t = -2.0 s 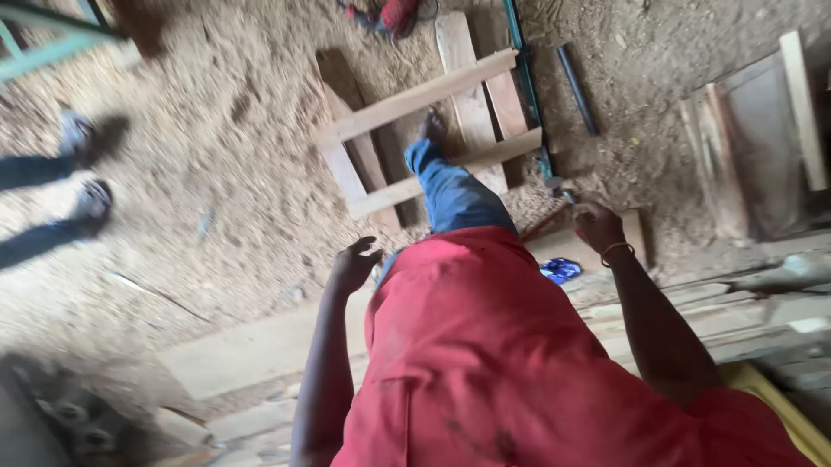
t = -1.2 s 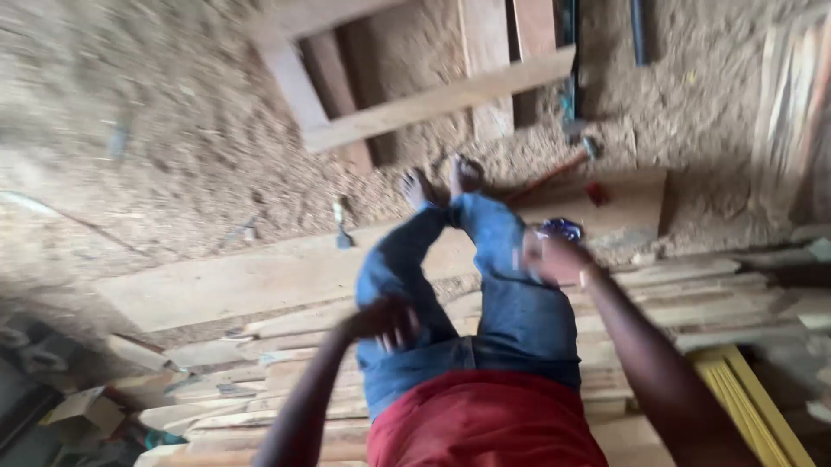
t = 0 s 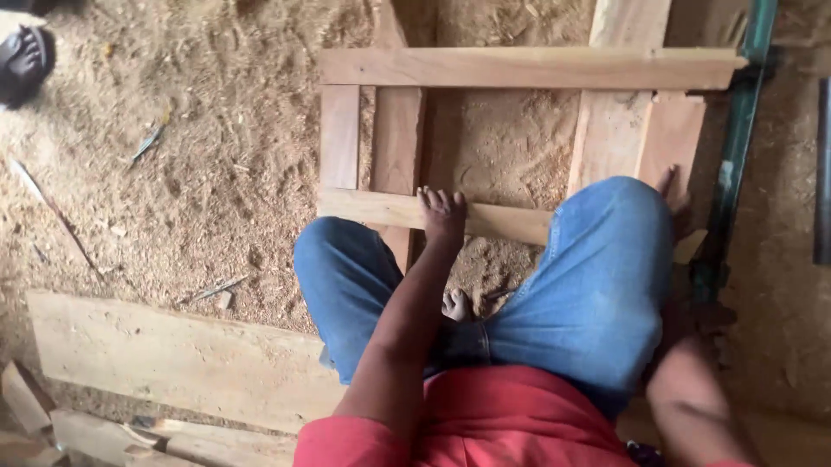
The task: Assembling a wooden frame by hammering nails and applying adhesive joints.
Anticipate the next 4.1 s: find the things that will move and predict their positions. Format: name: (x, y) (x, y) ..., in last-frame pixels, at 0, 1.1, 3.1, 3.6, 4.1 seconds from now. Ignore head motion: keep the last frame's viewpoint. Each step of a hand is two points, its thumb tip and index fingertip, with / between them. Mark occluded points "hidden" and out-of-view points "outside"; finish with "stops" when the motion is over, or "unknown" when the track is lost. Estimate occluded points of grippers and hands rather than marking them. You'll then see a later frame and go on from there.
rectangular wooden frame: (517, 145) (489, 130) hidden (481, 98) (442, 125)
right hand: (636, 182)/(679, 155) (702, 273)/(752, 260) outside (753, 266)/(794, 268) (674, 401)/(680, 399)

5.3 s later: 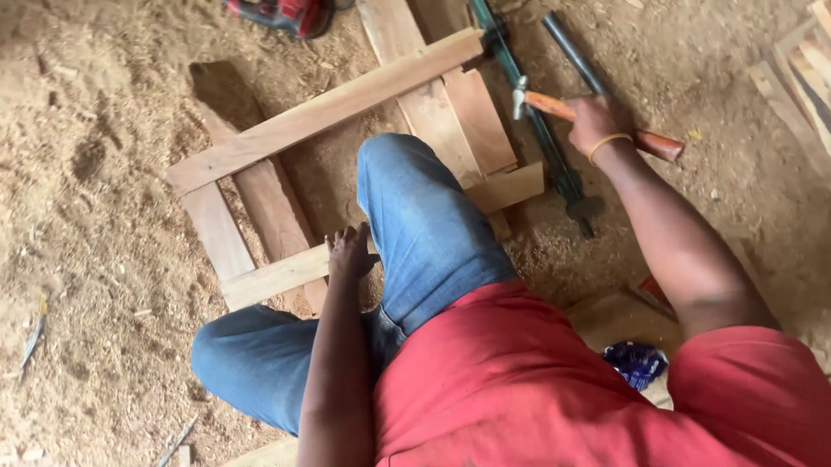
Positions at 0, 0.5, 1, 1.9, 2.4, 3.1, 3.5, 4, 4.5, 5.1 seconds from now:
hammer with orange wooden handle: (578, 118) (523, 71) (296, 188) (312, 251) (304, 240) (308, 255) (295, 212) (300, 226) (320, 272) (305, 256)
rectangular wooden frame: (357, 173) (357, 173) (352, 195) (368, 185) (370, 183) (369, 188) (369, 186) (381, 200) (374, 199) (374, 204)
left hand: (379, 256)/(363, 223) (384, 253)/(365, 232) (381, 258)/(358, 246) (381, 262)/(363, 248) (385, 261)/(362, 245) (387, 264)/(362, 249) (386, 266)/(363, 256) (288, 277)/(289, 282) (263, 306)/(216, 292) (268, 302)/(221, 292)
right hand: (577, 124)/(560, 103) (550, 106)/(544, 67) (327, 206)/(303, 182) (332, 249)/(308, 239) (333, 248)/(309, 237) (336, 253)/(306, 248) (320, 206)/(291, 207) (322, 236)/(310, 222) (345, 273)/(314, 263) (342, 262)/(304, 244)

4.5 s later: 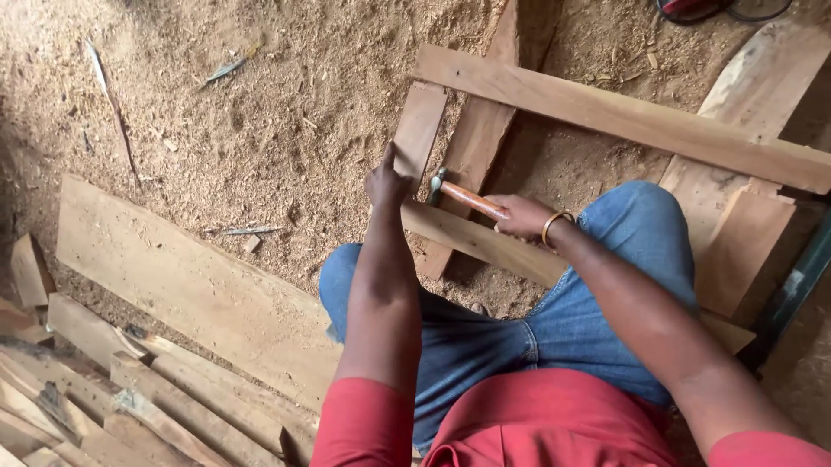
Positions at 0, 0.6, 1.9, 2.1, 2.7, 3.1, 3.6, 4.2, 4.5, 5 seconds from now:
hammer with orange wooden handle: (480, 204) (493, 188) outside outside (796, 319) outside outside outside (583, 185) (474, 187)
rectangular wooden frame: (591, 192) (588, 197) (623, 170) (610, 170) (576, 175) (593, 184) (598, 178) (598, 200) (598, 200) (585, 181)
left hand: (407, 180)/(387, 138) (414, 182)/(391, 143) (563, 270)/(584, 225) (562, 267)/(582, 223) (516, 238)/(550, 221) (562, 259)/(577, 226) (705, 262)/(735, 250) (630, 225)/(667, 214) (456, 155)/(448, 135) (395, 150)/(414, 120)
right hand: (501, 226)/(483, 192) (518, 223)/(503, 179) outside outside (776, 354)/(820, 329) outside outside (802, 291)/outside (585, 210)/(583, 175) (489, 206)/(477, 187)

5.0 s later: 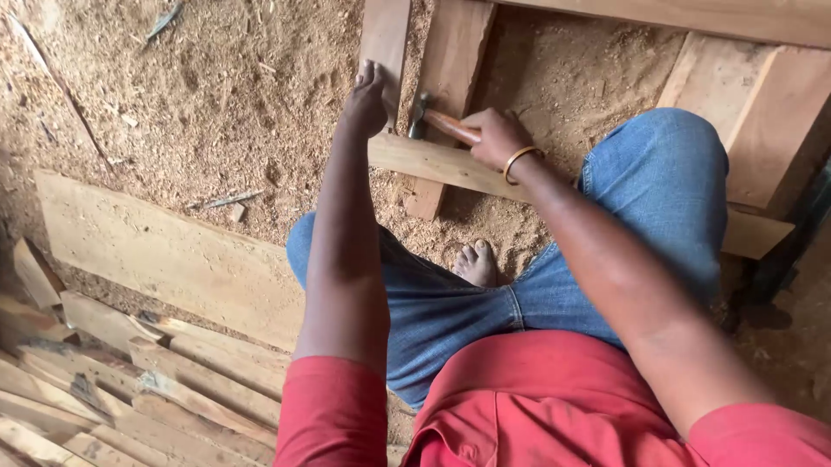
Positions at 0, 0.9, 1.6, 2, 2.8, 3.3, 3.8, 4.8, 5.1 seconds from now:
hammer with orange wooden handle: (456, 128) (470, 98) outside outside (820, 160) (813, 144) (803, 155) outside outside
rectangular wooden frame: (584, 93) (600, 89) (579, 109) (575, 106) (612, 112) (613, 120) (615, 130) (646, 135) (646, 135)
left hand: (363, 103)/(378, 62) (374, 108)/(386, 70) (410, 113)/(399, 77) (409, 110)/(396, 82) (564, 137)/(543, 107) (563, 181)/(553, 170) (566, 185)/(566, 175) (608, 141)/(605, 111) (502, 190)/(480, 144)
right hand: (477, 147)/(459, 127) (484, 125)/(474, 98) outside outside (783, 184)/(789, 191) (749, 173)/(805, 153) (759, 188)/(796, 165) (829, 176)/outside (766, 211)/(773, 199)

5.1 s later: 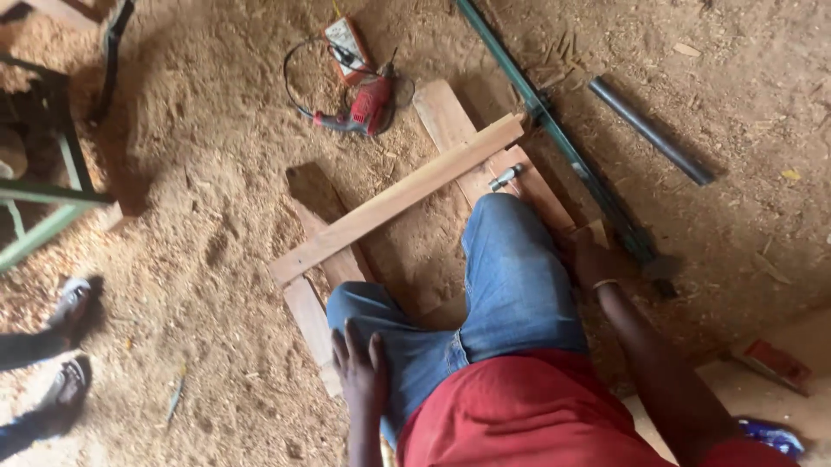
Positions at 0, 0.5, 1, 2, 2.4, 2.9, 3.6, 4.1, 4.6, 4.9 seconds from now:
hammer with orange wooden handle: (521, 193) (566, 112) (586, 118) (632, 317) (622, 331) (609, 349) (609, 349) hidden hidden hidden
blue plastic adhesive pouch: (771, 437) (771, 437) (771, 437) (771, 437) (771, 437) (771, 437) (753, 458) (535, 227) (412, 279) (413, 278)
left hand: (377, 339)/(350, 323) (381, 341)/(350, 324) (382, 337)/(350, 319) (380, 329)/(346, 313) (383, 330)/(351, 310) (376, 317)/(342, 300) (384, 319)/(347, 302) (410, 274)/(398, 251) (399, 266)/(403, 270) (390, 263)/(391, 267)
right hand: (567, 245)/(566, 237) (566, 185)/(589, 145) (568, 184)/(600, 147) (616, 326)/(629, 312) (613, 356)/(618, 352) (763, 465)/outside (754, 465)/outside (551, 230)/(561, 209) (403, 276)/(405, 257) (410, 278)/(415, 249)

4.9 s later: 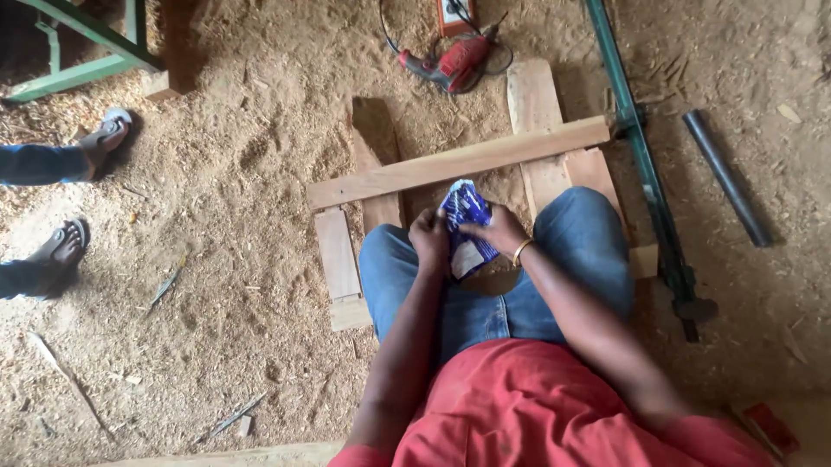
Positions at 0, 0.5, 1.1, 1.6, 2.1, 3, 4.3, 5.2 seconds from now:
blue plastic adhesive pouch: (467, 227) (474, 212) (462, 213) (474, 206) (479, 209) (494, 194) (476, 180) (463, 192)
left hand: (444, 210)/(443, 214) (445, 204)/(456, 213) (433, 208)/(437, 208) (460, 213)/(450, 195) (470, 222)/(464, 206) (467, 223)/(465, 206) (466, 216)/(466, 200) (476, 228)/(475, 219)
right hand: (460, 229)/(470, 203) (479, 207)/(482, 201) (473, 212)/(476, 205) (477, 206)/(486, 191) (475, 208)/(482, 194) (512, 180)/(510, 172) (487, 198)/(485, 190) (479, 199)/(486, 208)

